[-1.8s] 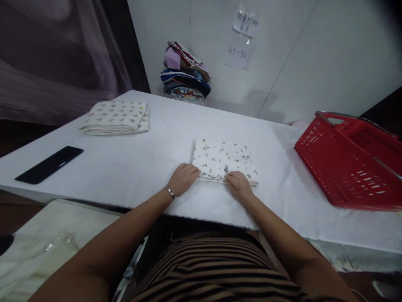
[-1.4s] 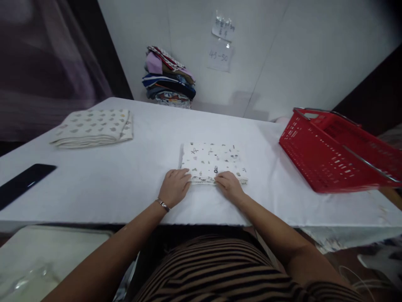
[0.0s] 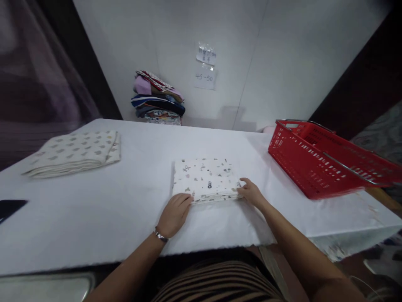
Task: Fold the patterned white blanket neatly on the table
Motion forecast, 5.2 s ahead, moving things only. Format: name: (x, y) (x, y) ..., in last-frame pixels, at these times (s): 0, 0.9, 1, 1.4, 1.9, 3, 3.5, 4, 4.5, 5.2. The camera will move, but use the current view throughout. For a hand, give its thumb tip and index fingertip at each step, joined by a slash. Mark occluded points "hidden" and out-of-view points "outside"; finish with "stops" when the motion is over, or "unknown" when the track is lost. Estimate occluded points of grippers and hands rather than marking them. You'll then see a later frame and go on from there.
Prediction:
left hand: (190, 205)/(195, 200) (185, 210)/(191, 205) (180, 201)/(186, 198) (178, 176)/(180, 175) (180, 173)/(178, 174) (179, 165)/(176, 164) (180, 164)/(176, 163) (180, 165)/(176, 160) (179, 165)/(175, 159) (178, 164)/(172, 157)
right hand: (238, 189)/(239, 181) (190, 185)/(191, 174) (190, 185)/(191, 174) (191, 185)/(191, 174) (190, 186)/(189, 175) (219, 164)/(223, 159) (218, 165)/(222, 159) (217, 164)/(220, 158) (221, 160)/(224, 160) (223, 160)/(223, 163)

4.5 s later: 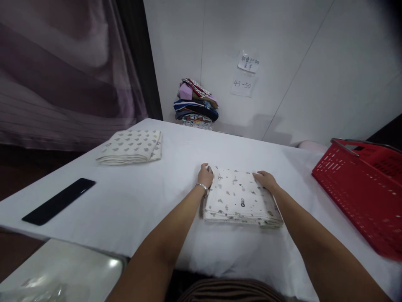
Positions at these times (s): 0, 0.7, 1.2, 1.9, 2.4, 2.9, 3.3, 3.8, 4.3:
left hand: (211, 172)/(208, 165) (211, 171)/(205, 162) (210, 171)/(207, 162) (210, 172)/(205, 164) (208, 171)/(204, 165) (207, 174)/(204, 171) (205, 189)/(203, 185) (209, 222)/(208, 219) (209, 219)/(206, 220)
right hand: (254, 174)/(256, 174) (258, 175)/(256, 177) (255, 173)/(253, 171) (219, 171)/(215, 171) (213, 177)/(210, 169) (211, 201)/(206, 190) (212, 217)/(208, 209) (214, 217)/(211, 215) (216, 214)/(214, 217)

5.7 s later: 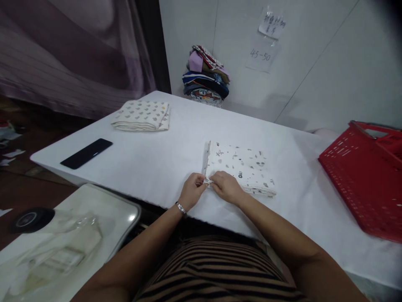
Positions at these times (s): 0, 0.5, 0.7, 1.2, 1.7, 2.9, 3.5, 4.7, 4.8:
left hand: (207, 184)/(205, 181) (207, 185)/(204, 180) (207, 185)/(204, 181) (207, 184)/(204, 178) (207, 184)/(204, 175) (211, 182)/(207, 183) (216, 179)/(211, 179) (207, 180)/(201, 172) (206, 181)/(201, 172)
right hand: (212, 185)/(210, 182) (212, 181)/(212, 183) (210, 184)/(211, 185) (210, 184)/(212, 184) (212, 181)/(213, 183) (214, 180)/(215, 182) (216, 177)/(217, 179) (210, 181)/(211, 180) (210, 182)/(212, 182)

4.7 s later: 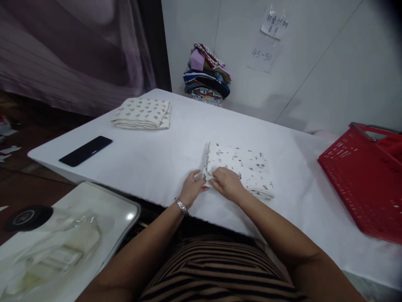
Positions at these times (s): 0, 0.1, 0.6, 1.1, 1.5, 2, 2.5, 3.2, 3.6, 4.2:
white blanket with small animal print: (238, 169) (239, 169) (237, 169) (235, 169) (236, 169) (235, 171) (234, 174) stops
left hand: (208, 179)/(202, 171) (207, 180)/(202, 171) (209, 176)/(203, 171) (208, 177)/(203, 170) (208, 176)/(204, 169) (204, 176)/(199, 165) (199, 177)/(197, 165) (227, 163)/(223, 150) (224, 163)/(218, 151) (230, 157)/(224, 145)
right hand: (211, 180)/(212, 179) (211, 181)/(213, 181) (210, 187)/(208, 182) (267, 201)/(262, 192) (273, 187)/(270, 192) (265, 192)/(262, 200) (254, 174)/(254, 163) (244, 177)/(250, 167) (245, 167)/(253, 158) (246, 167)/(254, 159)

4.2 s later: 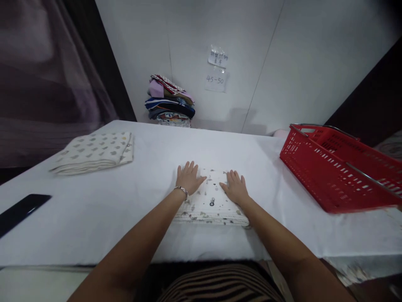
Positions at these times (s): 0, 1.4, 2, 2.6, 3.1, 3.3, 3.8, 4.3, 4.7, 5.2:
white blanket with small animal print: (210, 195) (210, 196) (209, 196) (204, 173) stops
left hand: (203, 178)/(196, 168) (186, 178)/(178, 179) (190, 178)/(184, 180) (183, 174)/(175, 167) (203, 187)/(205, 180) (224, 191)/(227, 184) (227, 186)/(228, 183) (228, 191)/(230, 186) (204, 189)/(206, 187) (178, 189)/(182, 185)
right hand: (222, 184)/(228, 173) (235, 177)/(239, 172) (235, 175)/(237, 169) (227, 167)/(235, 162) (236, 182)/(238, 178) (236, 188)/(238, 180) (234, 189)/(235, 181) (234, 183)/(236, 180) stops

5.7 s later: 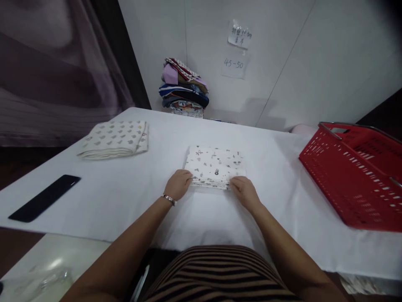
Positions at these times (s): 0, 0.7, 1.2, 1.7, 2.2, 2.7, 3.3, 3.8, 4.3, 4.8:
left hand: (191, 178)/(194, 179) (192, 178)/(193, 179) (192, 176)/(192, 179) (193, 179)/(192, 180) (186, 178)/(191, 180) (188, 181)/(190, 181) (186, 184)/(191, 183) (212, 174)/(212, 165) (211, 179)/(210, 168) (203, 170)/(206, 163)
right hand: (233, 184)/(228, 184) (232, 183)/(229, 185) (234, 182)/(232, 186) (232, 184)/(229, 186) (233, 184)/(230, 187) (233, 186)/(229, 185) (234, 191)/(229, 187) (235, 192)/(228, 188) (212, 168)/(212, 158) (204, 172)/(206, 165)

